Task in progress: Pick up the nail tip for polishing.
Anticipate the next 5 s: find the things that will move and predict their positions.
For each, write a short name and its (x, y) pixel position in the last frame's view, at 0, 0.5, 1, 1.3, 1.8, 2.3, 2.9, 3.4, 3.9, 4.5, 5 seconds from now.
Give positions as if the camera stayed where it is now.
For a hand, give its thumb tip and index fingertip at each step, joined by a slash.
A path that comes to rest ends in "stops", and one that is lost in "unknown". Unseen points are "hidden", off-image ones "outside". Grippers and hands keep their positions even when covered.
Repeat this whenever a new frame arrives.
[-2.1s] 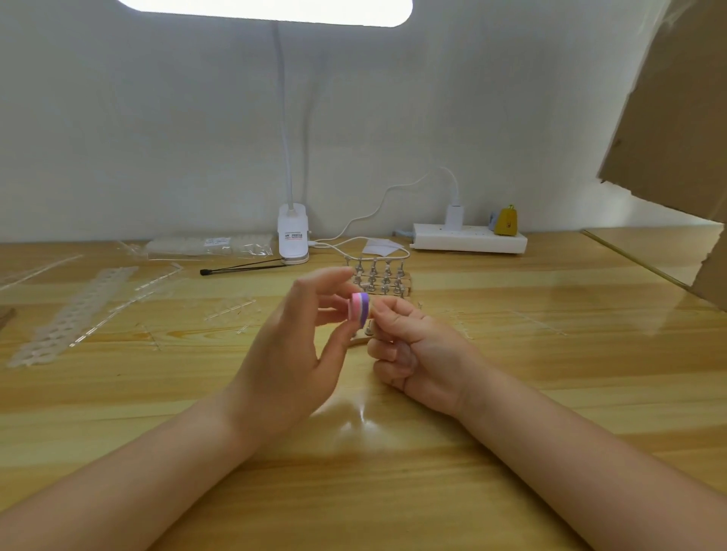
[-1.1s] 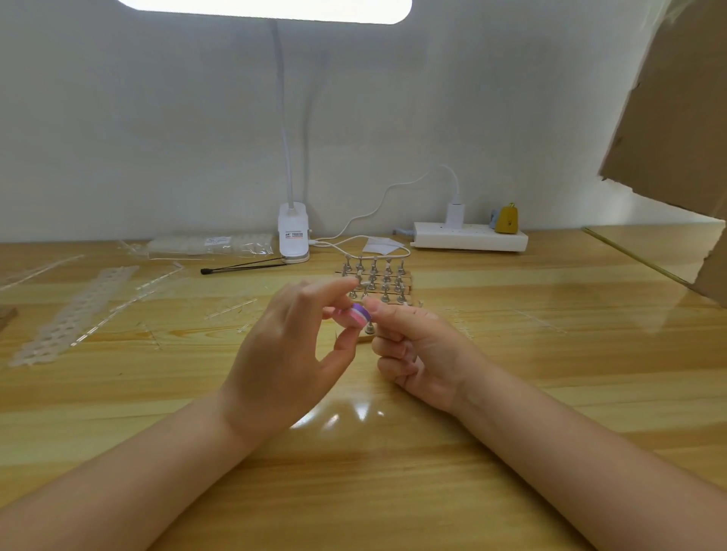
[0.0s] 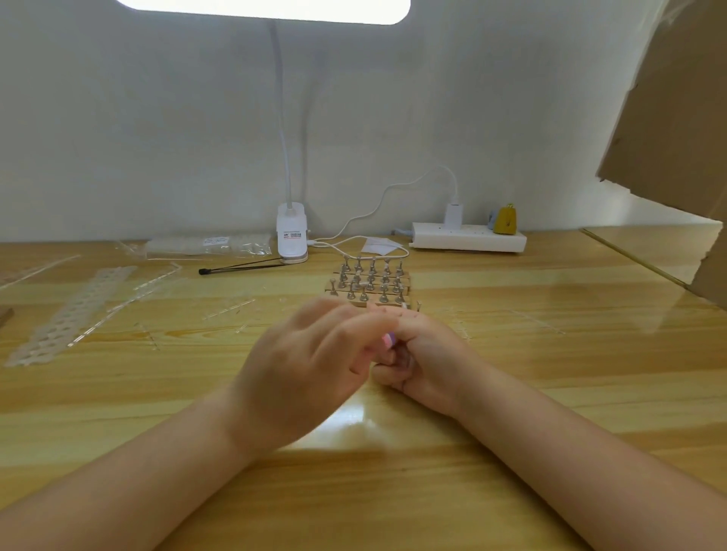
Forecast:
pink and purple nail buffer: (386, 341) (359, 313) (355, 312) (351, 310) (335, 322) (346, 359) (346, 359) (342, 340) (340, 308) (336, 303) (345, 307)
clear nail tip: hidden (369, 306) (365, 310) (362, 310) (375, 294) (359, 307) (355, 324) (375, 306) (365, 313) stops
left hand: (369, 334)/(385, 309) (353, 319)/(367, 287) (348, 321)/(357, 288) (345, 320)/(355, 285) (339, 334)/(344, 272) (366, 332)/(352, 275) (360, 328)/(348, 273) (350, 340)/(351, 303) (341, 316)/(347, 271) stops
right hand: (363, 320)/(373, 327) (362, 307)/(371, 321) (361, 317)/(369, 329) (358, 317)/(367, 332) (373, 289)/(379, 316) (359, 310)/(360, 329) (357, 332)/(352, 329) (378, 309)/(370, 306) (366, 323)/(373, 324) (364, 320)/(362, 323) (363, 322)/(363, 322)

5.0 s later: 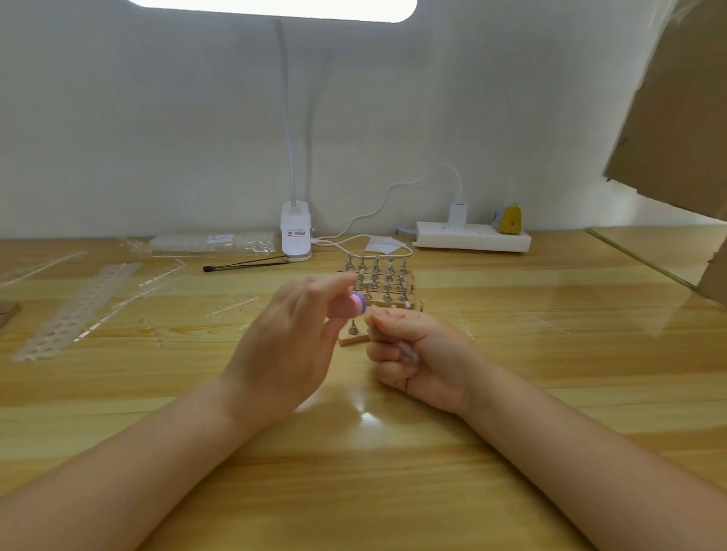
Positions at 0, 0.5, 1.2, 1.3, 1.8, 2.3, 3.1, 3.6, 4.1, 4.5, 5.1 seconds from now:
pink and purple nail buffer: (349, 304) (367, 311) (339, 300) (344, 294) (339, 300) (346, 301) (361, 305) (345, 291) (345, 308) (356, 293) (359, 299)
left hand: (347, 309)/(353, 271) (361, 315)/(369, 276) (342, 306)/(346, 266) (350, 298)/(346, 259) (347, 301)/(344, 271) (349, 307)/(353, 271) (359, 308)/(363, 273) (352, 297)/(340, 252) (350, 303)/(343, 266) (356, 301)/(349, 261) (359, 305)/(354, 261)

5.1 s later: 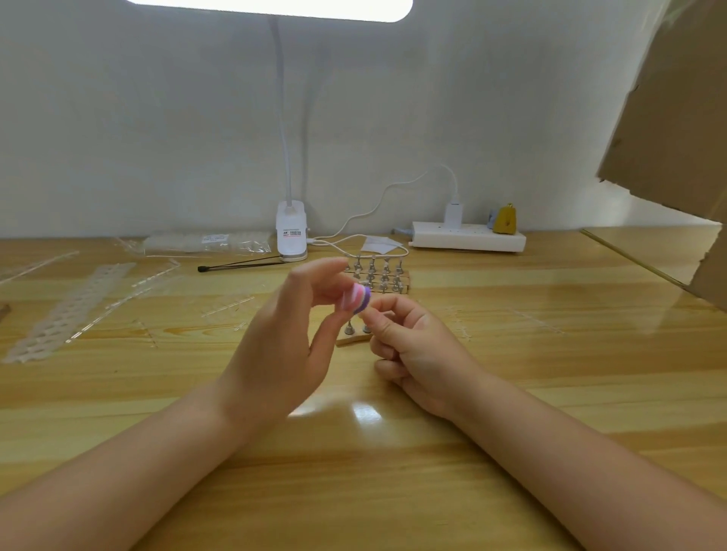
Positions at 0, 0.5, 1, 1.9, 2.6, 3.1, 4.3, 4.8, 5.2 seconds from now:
pink and purple nail buffer: (356, 299) (345, 304) (345, 310) (343, 309) (347, 299) (349, 312) (335, 301) (356, 307) (339, 308)
left hand: (356, 305)/(350, 261) (349, 304)/(337, 256) (351, 310)/(338, 265) (349, 308)/(334, 264) (353, 303)/(336, 257) (354, 312)/(342, 269) (345, 310)/(343, 277) (359, 314)/(359, 285) (344, 307)/(340, 276)

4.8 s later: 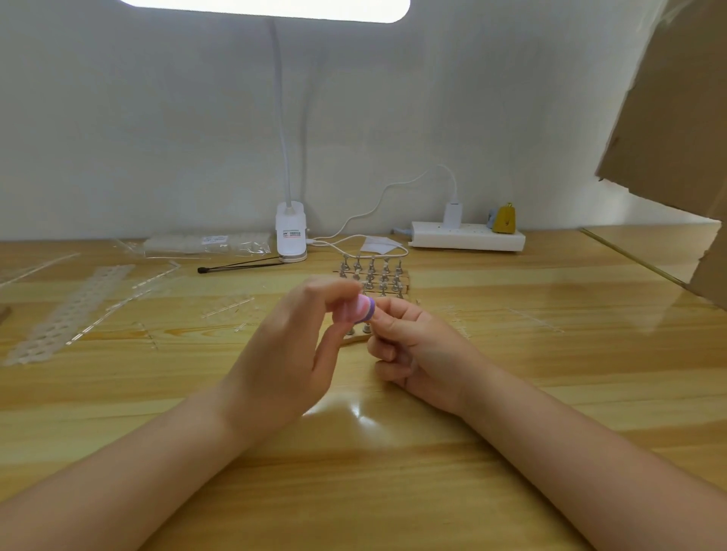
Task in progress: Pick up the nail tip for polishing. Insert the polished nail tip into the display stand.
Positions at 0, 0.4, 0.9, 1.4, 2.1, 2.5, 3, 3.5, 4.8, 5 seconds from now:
pink and purple nail buffer: (356, 308) (338, 308) (355, 303) (343, 310) (342, 303) (338, 291) (353, 328) (357, 347) (350, 357) (350, 357)
clear nail tip: (365, 309) (366, 306) (367, 315) (362, 307) (362, 307) (356, 314) (368, 303) (372, 299) (342, 324) (344, 324)
left hand: (358, 315)/(358, 286) (344, 308)/(339, 277) (356, 312)/(355, 278) (346, 306)/(341, 270) (349, 303)/(332, 261) (343, 304)/(322, 263) (361, 326)/(347, 287) (367, 340)/(362, 293) (352, 329)/(338, 315) (352, 327)/(337, 314)
right hand: (365, 316)/(363, 316) (367, 313)/(368, 319) (366, 317)/(368, 323) (368, 313)/(367, 311) (366, 315)/(366, 312) (360, 318)/(363, 318) (368, 307)/(369, 307) (374, 299)/(371, 307) (386, 314)/(392, 325) (384, 311)/(389, 321)

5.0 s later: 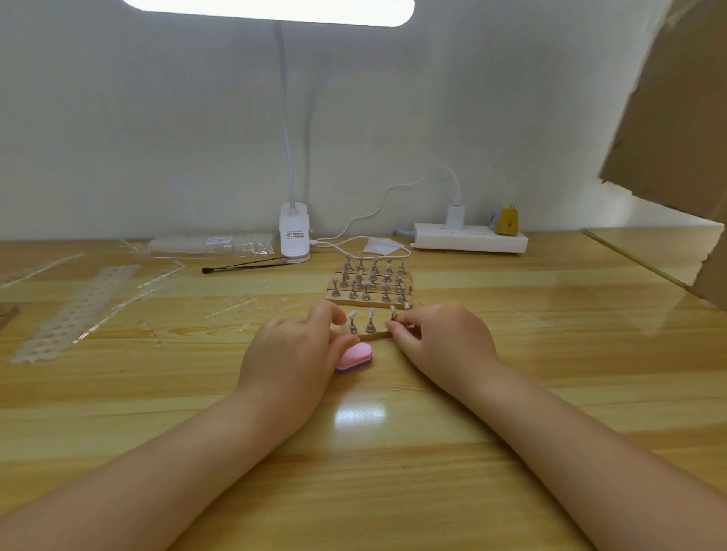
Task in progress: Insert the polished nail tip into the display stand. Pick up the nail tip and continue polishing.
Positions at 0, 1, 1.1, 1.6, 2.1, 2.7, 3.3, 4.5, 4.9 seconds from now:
clear nail tip: (347, 324) (355, 321) (355, 322) (353, 322) (354, 322) hidden hidden (407, 307) (407, 307)
metal nail tip holder peg: hidden (362, 327) (362, 327) (360, 328) (361, 329) hidden hidden (406, 320) (406, 320)
clear plastic strip of nail tips: hidden hidden hidden hidden hidden hidden hidden (460, 319) (454, 305)
left hand: (355, 327)/(340, 314) (364, 330)/(353, 316) (363, 330)/(353, 318) (362, 333)/(355, 321) (372, 334)/(357, 307) (366, 328)/(360, 338) (354, 328)/(347, 333) (340, 306)/(354, 311) (337, 307)/(354, 312)
right hand: (387, 312)/(391, 322) (362, 330)/(355, 323) (362, 330)/(355, 322) (364, 331)/(354, 324) (364, 329)/(358, 323) (368, 330)/(361, 326) (384, 315)/(383, 319) (476, 332)/(481, 335) (482, 305)/(485, 319)

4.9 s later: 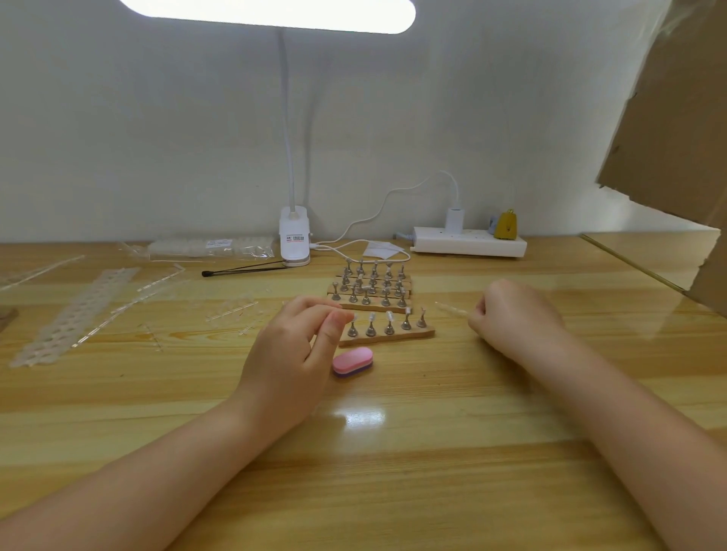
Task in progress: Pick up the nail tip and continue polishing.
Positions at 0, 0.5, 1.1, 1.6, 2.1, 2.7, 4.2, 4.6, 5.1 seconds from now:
pink and purple nail buffer: (352, 361) (352, 361) (352, 361) (352, 361) (352, 361) (352, 361) (353, 360) (349, 323) (367, 330)
clear plastic strip of nail tips: (453, 309) (381, 298) (369, 335) (372, 338) hidden hidden hidden hidden hidden
clear nail tip: hidden hidden hidden (352, 345) (338, 304) (350, 331) (377, 313) (372, 316) hidden
left hand: (338, 311)/(355, 317) (364, 323)/(344, 269) (362, 347)/(349, 322) (365, 351)/(347, 349) (338, 312)/(331, 316) (362, 341)/(352, 326) (376, 353)/(362, 323) (358, 329)/(349, 294) (368, 334)/(371, 289)
right hand: (482, 309)/(485, 324) (407, 303)/(402, 316) (394, 332)/(390, 347) (395, 321)/(392, 337) (436, 278)/(426, 282) (456, 312)/(458, 322) (381, 315)/(380, 319) (368, 325)/(365, 325) (367, 333)/(365, 328)

